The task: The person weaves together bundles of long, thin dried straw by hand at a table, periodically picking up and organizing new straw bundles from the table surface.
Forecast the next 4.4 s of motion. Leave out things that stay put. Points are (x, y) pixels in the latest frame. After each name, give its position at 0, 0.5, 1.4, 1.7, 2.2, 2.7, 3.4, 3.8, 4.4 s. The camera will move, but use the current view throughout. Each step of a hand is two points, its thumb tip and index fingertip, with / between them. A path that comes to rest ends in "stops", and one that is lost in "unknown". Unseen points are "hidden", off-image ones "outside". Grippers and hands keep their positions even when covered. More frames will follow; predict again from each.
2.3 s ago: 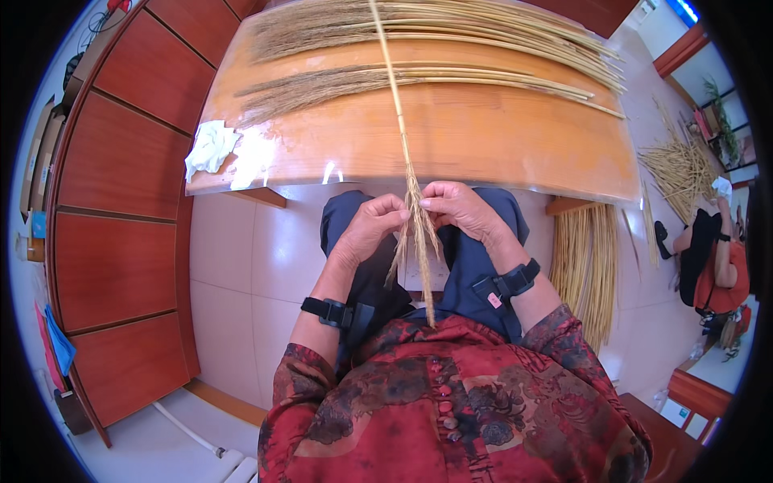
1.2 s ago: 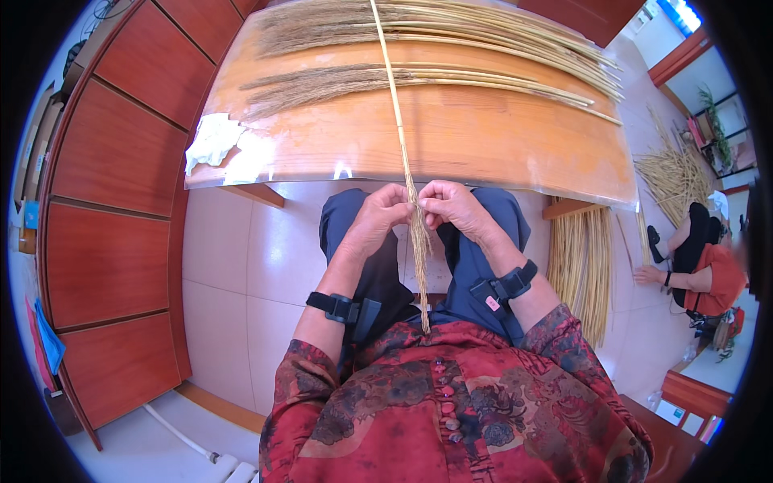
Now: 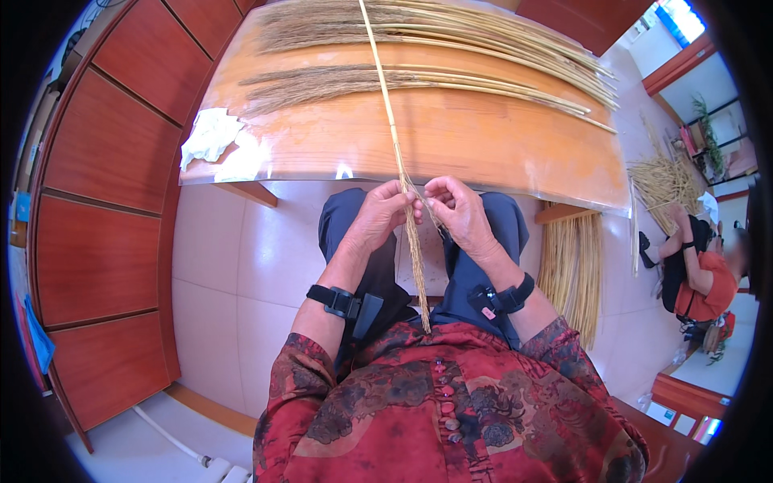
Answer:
long dried straw stalk with tasseled head: (399, 157) (397, 155) (399, 154) (399, 154) (385, 157) (387, 157) (374, 162) stops
left hand: (411, 193)/(415, 196) (412, 190)/(413, 195) (414, 190)/(416, 190) (412, 190)/(415, 189) (401, 187)/(404, 184) (398, 197)/(401, 191) (393, 197)/(394, 198) stops
right hand: (430, 199)/(431, 190) (425, 201)/(424, 188) (420, 197)/(420, 186) (422, 199)/(423, 186) (418, 213)/(420, 202) (413, 206)/(410, 206) stops

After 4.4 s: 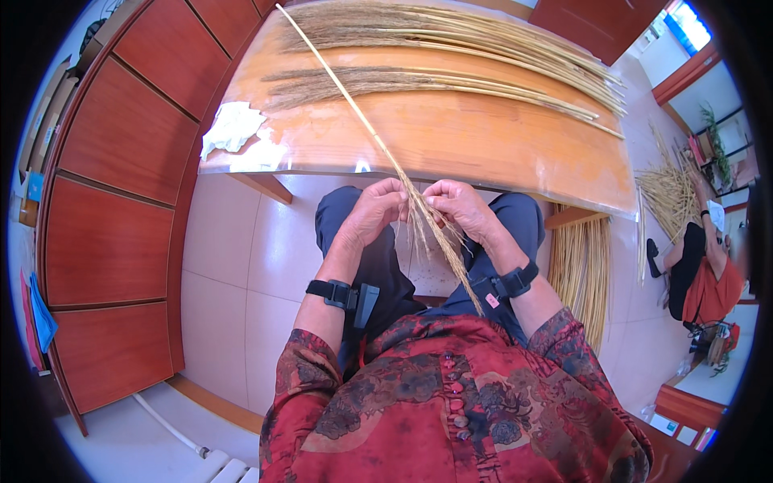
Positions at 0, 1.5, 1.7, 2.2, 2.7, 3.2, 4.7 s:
left hand: (405, 192)/(406, 193) (415, 199)/(420, 202) (419, 204)/(422, 205) (413, 202)/(421, 201) (415, 200)/(417, 203) (414, 201)/(414, 205) (408, 197)/(412, 197)
right hand: (428, 200)/(424, 200) (427, 214)/(423, 206) (422, 211)/(419, 200) (423, 204)/(417, 192) (424, 201)/(421, 185) (424, 202)/(419, 192) (426, 212)/(419, 205)

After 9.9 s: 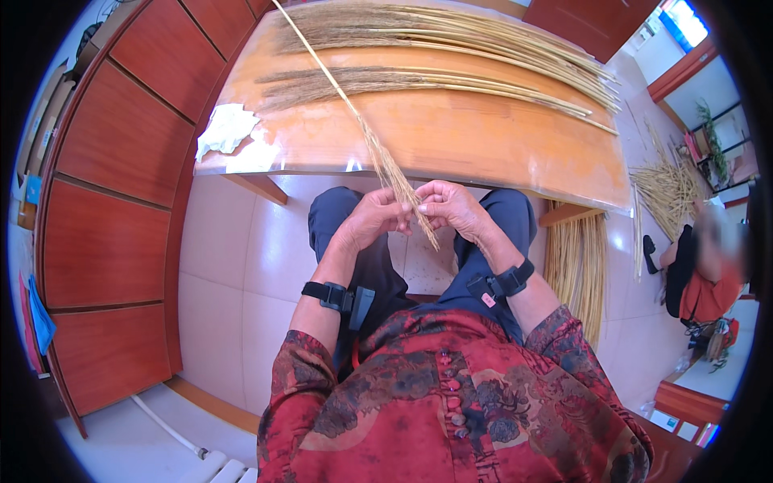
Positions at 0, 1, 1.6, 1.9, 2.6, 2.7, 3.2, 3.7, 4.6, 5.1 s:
right hand: (420, 206)/(415, 199) (424, 204)/(419, 193) (425, 214)/(420, 206) (425, 213)/(419, 204) (418, 214)/(414, 201) (419, 214)/(414, 201) (430, 210)/(423, 203) (439, 228)/(431, 226) (436, 228)/(432, 214) (444, 238)/(438, 229)

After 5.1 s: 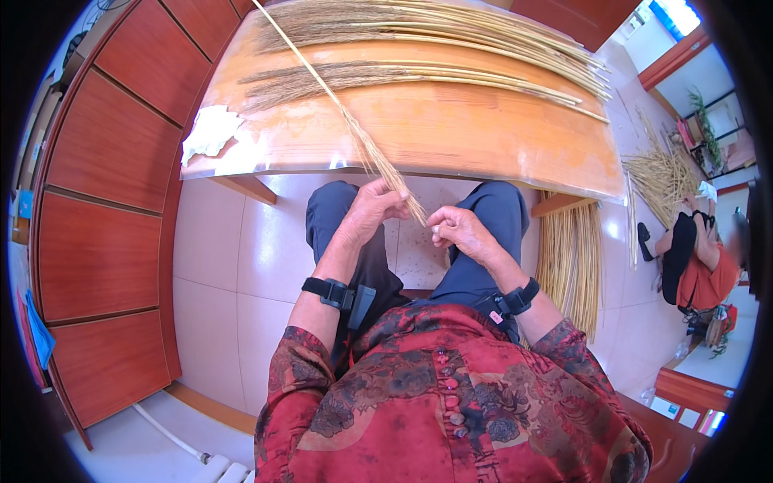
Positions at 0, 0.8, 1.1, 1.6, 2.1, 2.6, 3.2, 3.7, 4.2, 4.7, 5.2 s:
long dried straw stalk with tasseled head: (350, 118) (348, 119) (350, 119) (347, 117) (348, 116) (348, 115) (349, 116) (347, 121) (392, 154) (382, 111) (474, 144)
left hand: (404, 192)/(405, 192) (407, 195)/(408, 195) (408, 196)/(408, 195) (409, 204)/(410, 198) (408, 201)/(410, 196) (410, 200)/(410, 194) (410, 200)/(409, 193) (411, 205)/(410, 202) (442, 251)/(444, 251) (398, 146)/(415, 140) (421, 161)/(425, 149)
right hand: (433, 232)/(428, 223) (420, 205)/(417, 199) (417, 211)/(414, 202) (420, 210)/(414, 200) (423, 212)/(419, 203) (417, 212)/(416, 201) (424, 217)/(422, 201) (424, 227)/(420, 213) (411, 196)/(414, 177) (424, 181)/(406, 193) (492, 160)/(493, 144)

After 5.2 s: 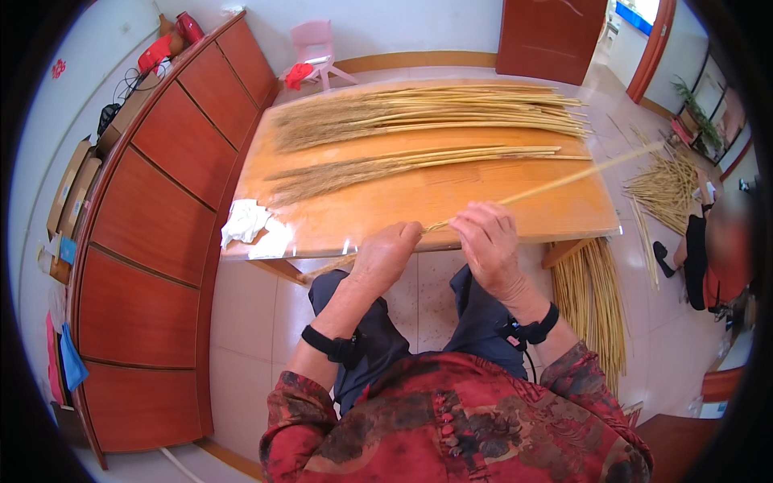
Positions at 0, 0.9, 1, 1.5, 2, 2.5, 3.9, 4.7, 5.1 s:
long dried straw stalk with tasseled head: (453, 221) (431, 233) (428, 239) (427, 255) (428, 239) (411, 211) (381, 221) (389, 219) (387, 222)
left hand: (415, 241)/(417, 231) (321, 247)/(316, 236) (348, 249)/(346, 236) (376, 238)/(381, 233) (373, 244)/(385, 238) (384, 247)/(392, 246) (405, 267)/(411, 263) (413, 267)/(416, 264) (412, 268)/(415, 266)
right hand: (467, 232)/(464, 219) (485, 254)/(481, 242) (480, 260)/(475, 248) (442, 265)/(439, 249) (432, 244)/(426, 234) (419, 211)/(410, 212) (431, 271)/(430, 259) (423, 276)/(421, 266) (426, 276)/(423, 268)

